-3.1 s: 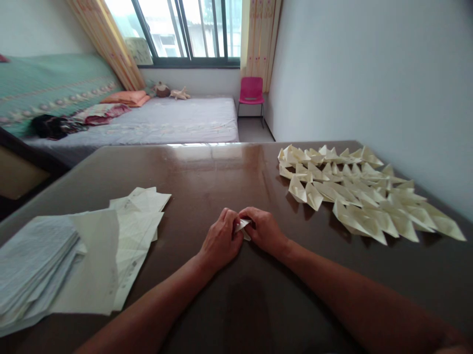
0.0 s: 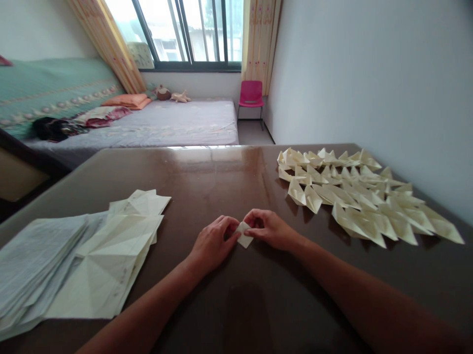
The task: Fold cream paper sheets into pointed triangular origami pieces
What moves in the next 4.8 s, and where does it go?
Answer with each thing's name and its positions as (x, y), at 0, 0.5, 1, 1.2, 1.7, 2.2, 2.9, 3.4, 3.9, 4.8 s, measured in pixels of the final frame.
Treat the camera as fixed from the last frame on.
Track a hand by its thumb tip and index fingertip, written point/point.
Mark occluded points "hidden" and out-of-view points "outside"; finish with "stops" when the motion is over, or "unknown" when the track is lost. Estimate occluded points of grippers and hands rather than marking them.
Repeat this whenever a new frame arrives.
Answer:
cream origami paper boat: (245, 234) (242, 229) (242, 230) (241, 229) (242, 230) (242, 212) (241, 215) (241, 212) (240, 218) (238, 221)
left hand: (238, 233)/(238, 228) (235, 228)/(237, 229) (233, 228)/(234, 230) (233, 226)/(234, 227) (231, 224)/(232, 225) (226, 215)/(224, 210) (233, 224)/(238, 221) (234, 220)/(229, 221) (236, 221)/(234, 223) (236, 223)/(229, 226)
right hand: (245, 233)/(245, 227) (246, 225)/(241, 229) (248, 222)/(246, 229) (246, 222)/(244, 223) (245, 221)/(248, 225) (259, 202)/(261, 205) (255, 210)/(256, 212) (248, 216)/(250, 206) (246, 222)/(247, 219) (246, 220)/(242, 221)

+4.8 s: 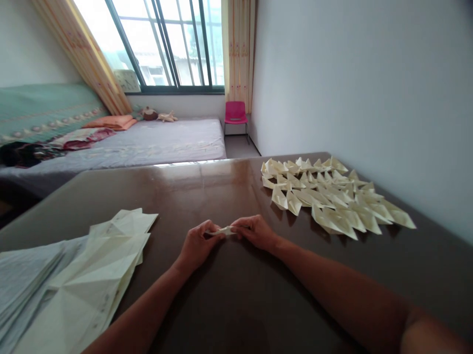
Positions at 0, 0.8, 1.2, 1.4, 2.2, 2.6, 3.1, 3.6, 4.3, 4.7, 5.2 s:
cream origami paper boat: (226, 231) (226, 224) (234, 210) (266, 170) (319, 162) hidden hidden hidden hidden hidden hidden
creased cream paper sheet: (93, 283) (93, 283) (93, 283) (93, 283) (93, 283) (93, 283) (85, 305) (150, 285) (233, 260) (229, 258) (224, 244)
left hand: (225, 233)/(219, 237) (214, 232)/(219, 227) (208, 225)/(207, 209) (209, 226)/(210, 212) (212, 225)/(215, 222) (214, 233)/(221, 228) (134, 277)/(122, 259) unknown
right hand: (234, 229)/(231, 231) (240, 223)/(238, 223) (250, 207)/(249, 205) (283, 175)/(280, 171) (320, 161)/(322, 162) (252, 238)/(248, 235) (246, 254)/(241, 253) (247, 252)/(241, 252) (245, 224)/(239, 215) (245, 242)/(239, 226) (251, 241)/(245, 237)

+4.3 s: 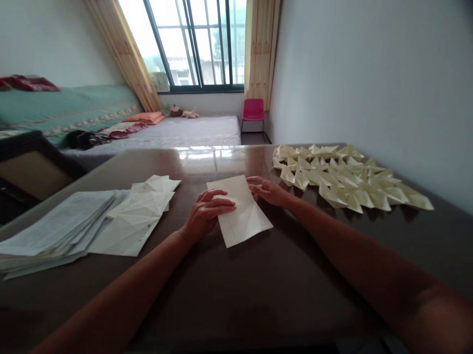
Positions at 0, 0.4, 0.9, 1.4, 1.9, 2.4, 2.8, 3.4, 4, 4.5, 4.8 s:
creased cream paper sheet: (239, 209) (236, 212) (233, 198) (235, 195) (237, 196) (236, 197) (236, 197) (237, 211) (237, 203) stops
left hand: (224, 210)/(235, 210) (222, 211)/(233, 209) (218, 206)/(210, 180) (220, 214)/(212, 179) (230, 216)/(237, 206) (225, 210)/(228, 208) (224, 209)/(228, 207) (226, 218)/(234, 216) (225, 206)/(223, 215) (225, 205)/(221, 214) (225, 205)/(220, 211)
right hand: (251, 188)/(247, 183) (251, 204)/(247, 193) (256, 201)/(250, 198) (252, 202)/(252, 199) (249, 199)/(244, 182) (246, 210)/(243, 198) (250, 207)/(247, 208) (250, 216)/(243, 218) (245, 201)/(249, 201) (244, 200)/(243, 201) (242, 199)/(241, 201)

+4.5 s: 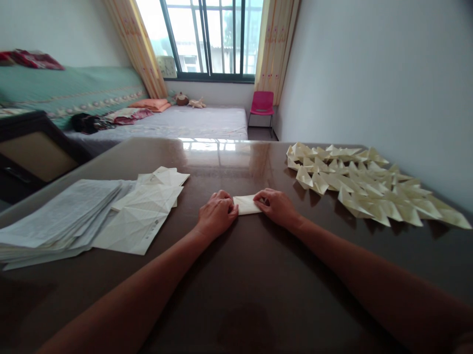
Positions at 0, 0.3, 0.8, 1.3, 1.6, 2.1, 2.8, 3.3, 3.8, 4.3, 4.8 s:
left hand: (238, 206)/(232, 214) (237, 205)/(232, 211) (235, 217)/(249, 210) (237, 220)/(249, 212) (234, 221)/(242, 216) (242, 213)/(241, 192) (238, 208)/(242, 197) (248, 222)/(248, 221) (236, 219)/(247, 220) stops
right hand: (257, 202)/(255, 202) (255, 200)/(254, 202) (256, 199)/(255, 202) (256, 219)/(250, 212) (267, 220)/(266, 221) (270, 205)/(267, 206) (261, 197)/(258, 188) (261, 212)/(260, 199) (263, 223)/(261, 223) (257, 209)/(263, 213) (257, 210)/(265, 213)

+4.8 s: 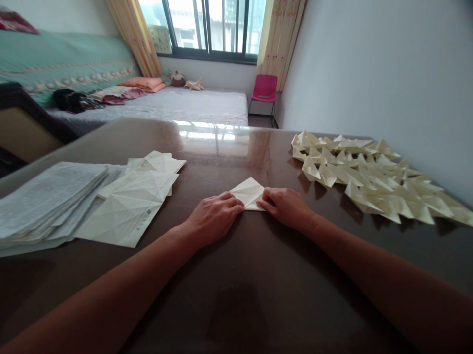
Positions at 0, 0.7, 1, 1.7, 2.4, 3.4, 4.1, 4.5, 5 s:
creased cream paper sheet: (248, 195) (248, 193) (250, 193) (252, 192) (250, 191) (253, 203) stops
left hand: (239, 213)/(245, 213) (247, 219)/(255, 211) (248, 218)/(258, 209) (247, 218)/(258, 210) (238, 210)/(244, 196) (248, 210)/(237, 217) (246, 206)/(239, 211) (247, 206)/(242, 207) (238, 226)/(250, 217)
right hand: (259, 202)/(267, 205) (260, 201)/(267, 204) (261, 204)/(259, 198) (273, 214)/(268, 215) (269, 196)/(268, 196) (267, 215)/(262, 216) (267, 222)/(258, 217) (267, 221)/(264, 223) (268, 223)/(264, 223)

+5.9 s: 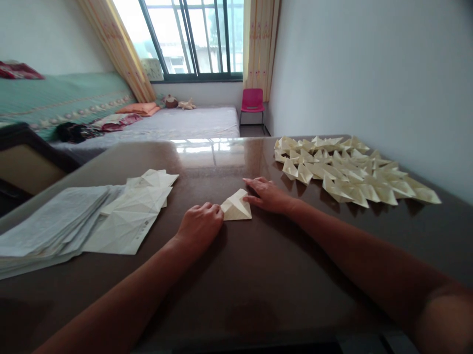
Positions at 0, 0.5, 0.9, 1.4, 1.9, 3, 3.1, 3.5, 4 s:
creased cream paper sheet: (236, 206) (240, 210) (246, 215) (247, 215) (243, 219) (242, 218) (241, 217) stops
left hand: (215, 217)/(220, 218) (230, 219)/(231, 219) (242, 231)/(243, 213) (255, 238)/(242, 220) (240, 234)/(240, 218) (238, 232)/(237, 215) (238, 232)/(238, 217) (239, 231)/(238, 213) (239, 228)/(240, 217)
right hand: (246, 197)/(244, 181) (245, 209)/(250, 200) (244, 220)/(237, 207) (252, 197)/(242, 192) (253, 225)/(243, 216) (248, 231)/(239, 213) (249, 230)/(240, 214) (248, 227)/(239, 214) (251, 223)/(240, 217)

